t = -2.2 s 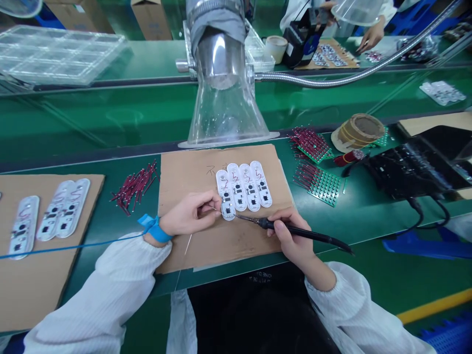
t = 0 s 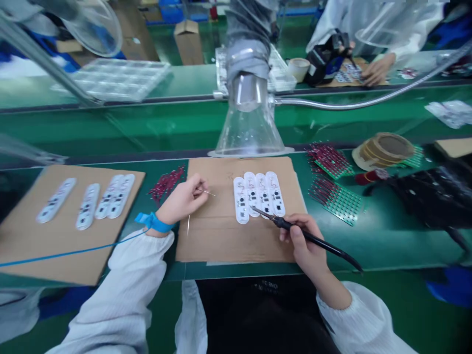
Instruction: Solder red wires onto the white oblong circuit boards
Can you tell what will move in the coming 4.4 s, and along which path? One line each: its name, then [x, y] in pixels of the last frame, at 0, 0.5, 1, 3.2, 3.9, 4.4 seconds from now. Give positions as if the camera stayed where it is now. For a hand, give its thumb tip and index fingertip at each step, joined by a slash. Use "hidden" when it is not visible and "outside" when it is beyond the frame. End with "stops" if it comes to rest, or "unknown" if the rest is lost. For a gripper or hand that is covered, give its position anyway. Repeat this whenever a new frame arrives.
black soldering iron: [294, 229] [297, 229] [298, 226] [306, 227] [313, 222] [284, 210]
thin solder wire: [209, 192] hidden hidden hidden [203, 198] [226, 191]
white oblong circuit board: [122, 196] [122, 196] [127, 196] hidden [241, 199] [241, 199]
white oblong circuit board: [109, 197] [109, 197] [116, 198] [95, 214] stops
left hand: [208, 193]/[204, 191] [131, 195]/[116, 192] [134, 205]/[112, 203] unknown
right hand: [292, 226]/[287, 223] [293, 225]/[287, 221] [293, 222]/[288, 220] [305, 219]/[297, 221] [307, 213]/[300, 213] [276, 203]/[275, 205]

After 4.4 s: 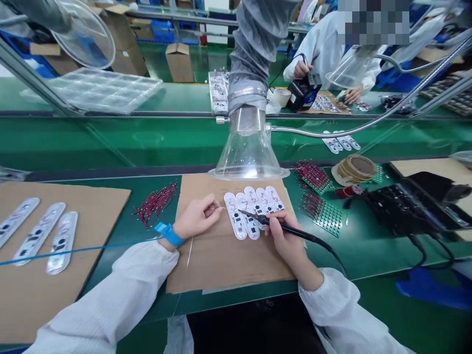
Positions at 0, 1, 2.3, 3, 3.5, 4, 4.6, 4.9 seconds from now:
black soldering iron: [277, 225] [275, 228] [272, 228] [276, 226] [294, 251] [293, 252] stops
thin solder wire: [220, 207] [222, 211] [221, 212] [219, 212] [227, 228] stops
left hand: [221, 210]/[215, 212] [221, 211]/[216, 215] [217, 212]/[213, 216] [219, 212]/[218, 212] [223, 227]/[223, 230] stops
right hand: [270, 219]/[269, 221] [265, 222]/[266, 224] [261, 223]/[260, 223] [266, 219]/[265, 221] [287, 241]/[282, 245] [283, 242]/[278, 246] stops

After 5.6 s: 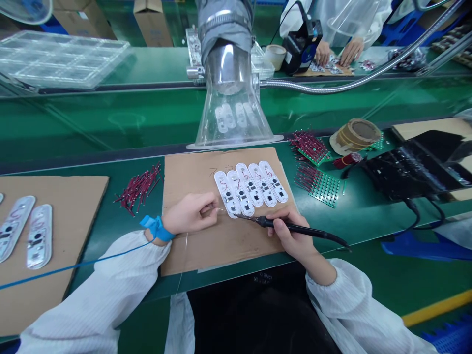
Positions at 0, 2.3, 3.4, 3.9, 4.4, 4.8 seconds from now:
black soldering iron: [283, 225] [298, 211] [298, 210] [294, 208] stops
white oblong circuit board: [221, 119] [164, 107] [187, 183] [182, 182] stops
white oblong circuit board: [229, 116] [178, 107] [197, 206] stops
white oblong circuit board: [240, 115] [240, 115] [240, 115] [240, 115] [121, 101] [41, 211]
white oblong circuit board: [250, 114] [250, 114] [250, 114] [250, 114] [133, 108] [61, 208]
left hand: [213, 208]/[210, 211] [184, 118]/[175, 112] [195, 197]/[178, 191] [175, 121]/[164, 118] [146, 131]/[134, 129] [94, 208]/[65, 206]
right hand: [273, 218]/[270, 221] [298, 206]/[288, 199] [296, 205]/[289, 199] [291, 206]/[288, 198] unknown

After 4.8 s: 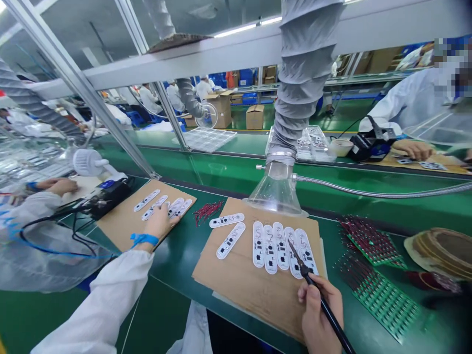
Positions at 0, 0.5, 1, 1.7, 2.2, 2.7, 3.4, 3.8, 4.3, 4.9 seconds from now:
black soldering iron: [315, 290] [360, 344] [345, 343] [348, 295] [352, 329] [320, 300] [281, 274] [254, 253] [282, 278] [276, 284]
thin solder wire: hidden hidden [181, 301] hidden hidden hidden [165, 287] [159, 283] [151, 279] [143, 275]
brown cardboard sheet: [260, 258] [260, 258] [263, 258] [267, 235] [263, 246] [263, 257] stops
white oblong circuit board: [270, 249] [270, 249] [270, 250] [281, 229] hidden hidden [233, 183] stops
white oblong circuit board: [281, 246] [281, 246] [282, 249] [292, 227] hidden hidden [238, 180] stops
white oblong circuit board: [294, 252] [294, 252] [294, 255] [305, 232] hidden hidden [245, 180] stops
white oblong circuit board: [306, 253] [306, 253] [308, 258] [317, 231] hidden hidden hidden [251, 180] stops
white oblong circuit board: [258, 244] [258, 244] [258, 246] [269, 226] hidden hidden [227, 182] stops
white oblong circuit board: [226, 220] [224, 228] [206, 237] [216, 212] [211, 225] [247, 231] [273, 255] [266, 238] [275, 250] [274, 255]
white oblong circuit board: [231, 240] [221, 245] [203, 261] [215, 232] [208, 246] [247, 257] [257, 250] [249, 246] [265, 258] [263, 263]
white oblong circuit board: [176, 206] [173, 216] [173, 216] [173, 216] [173, 216] [173, 216] [173, 216] [171, 207] [174, 214] [172, 216]
white oblong circuit board: [183, 208] [182, 216] [182, 216] [182, 216] [182, 216] [182, 216] [182, 216] [181, 210] [181, 213] [181, 220]
left hand: [181, 213]/[172, 206] [223, 241]/[215, 232] [210, 248]/[204, 246] [222, 220]/[220, 220] [217, 232]/[211, 235] [248, 241]/[239, 246] [189, 219]/[186, 216] [182, 217]/[174, 212] [178, 222]/[167, 214] [177, 229]/[167, 221]
right hand: [312, 286]/[309, 278] [334, 316]/[330, 310] [319, 321]/[328, 312] [327, 272]/[336, 264] [328, 296]/[331, 284] [303, 285]/[305, 272] [265, 264]/[268, 252] [244, 252]/[249, 240] [274, 279]/[268, 262] [267, 281]/[265, 265]

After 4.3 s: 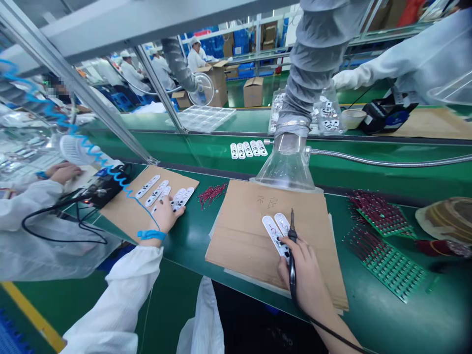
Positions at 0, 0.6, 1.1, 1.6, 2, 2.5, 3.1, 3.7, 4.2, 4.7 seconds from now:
black soldering iron: [292, 254] [286, 260] [295, 269] [300, 263] [301, 261] [331, 261] [349, 266] [342, 266] [340, 263] [335, 262]
thin solder wire: [164, 261] [155, 257] hidden hidden hidden [260, 217] [252, 209] stops
white oblong circuit board: [285, 228] [283, 232] [283, 242] [288, 236] stops
white oblong circuit board: [178, 199] [176, 201] [243, 215] [256, 229] stops
white oblong circuit board: [185, 198] [186, 204] [251, 224] [265, 231] stops
left hand: [183, 207]/[171, 199] [183, 213]/[172, 207] [242, 223]/[235, 216] [255, 236]/[251, 239] [272, 248]/[270, 253] [262, 220]/[258, 225] [251, 210]/[249, 211] stops
right hand: [284, 255]/[278, 239] [277, 257]/[275, 243] [283, 263]/[281, 248] [285, 261]/[283, 243] [281, 256]/[284, 242] [316, 249]/[310, 249] [337, 254]/[333, 255] [328, 254]/[325, 254] [328, 250]/[324, 253] [323, 249]/[320, 252]

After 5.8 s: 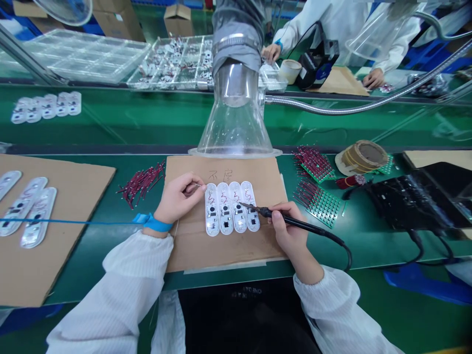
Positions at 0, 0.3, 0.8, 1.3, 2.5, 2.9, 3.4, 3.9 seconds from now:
black soldering iron: [283, 217] [282, 217] [278, 218] [275, 218] [264, 218] [268, 220] [254, 219] [252, 219]
thin solder wire: [205, 186] [203, 185] [204, 185] [197, 184] [199, 186] [193, 185] stops
left hand: [203, 187]/[201, 189] [201, 184]/[199, 187] [203, 186]/[201, 189] [195, 184]/[191, 186] [196, 185]/[193, 188] [189, 184]/[186, 185] stops
right hand: [273, 210]/[270, 211] [273, 210]/[270, 211] [266, 212]/[264, 211] [268, 212]/[265, 211] [252, 213]/[251, 212] [257, 214]/[255, 212] [241, 217]/[241, 213] [241, 217]/[240, 213]

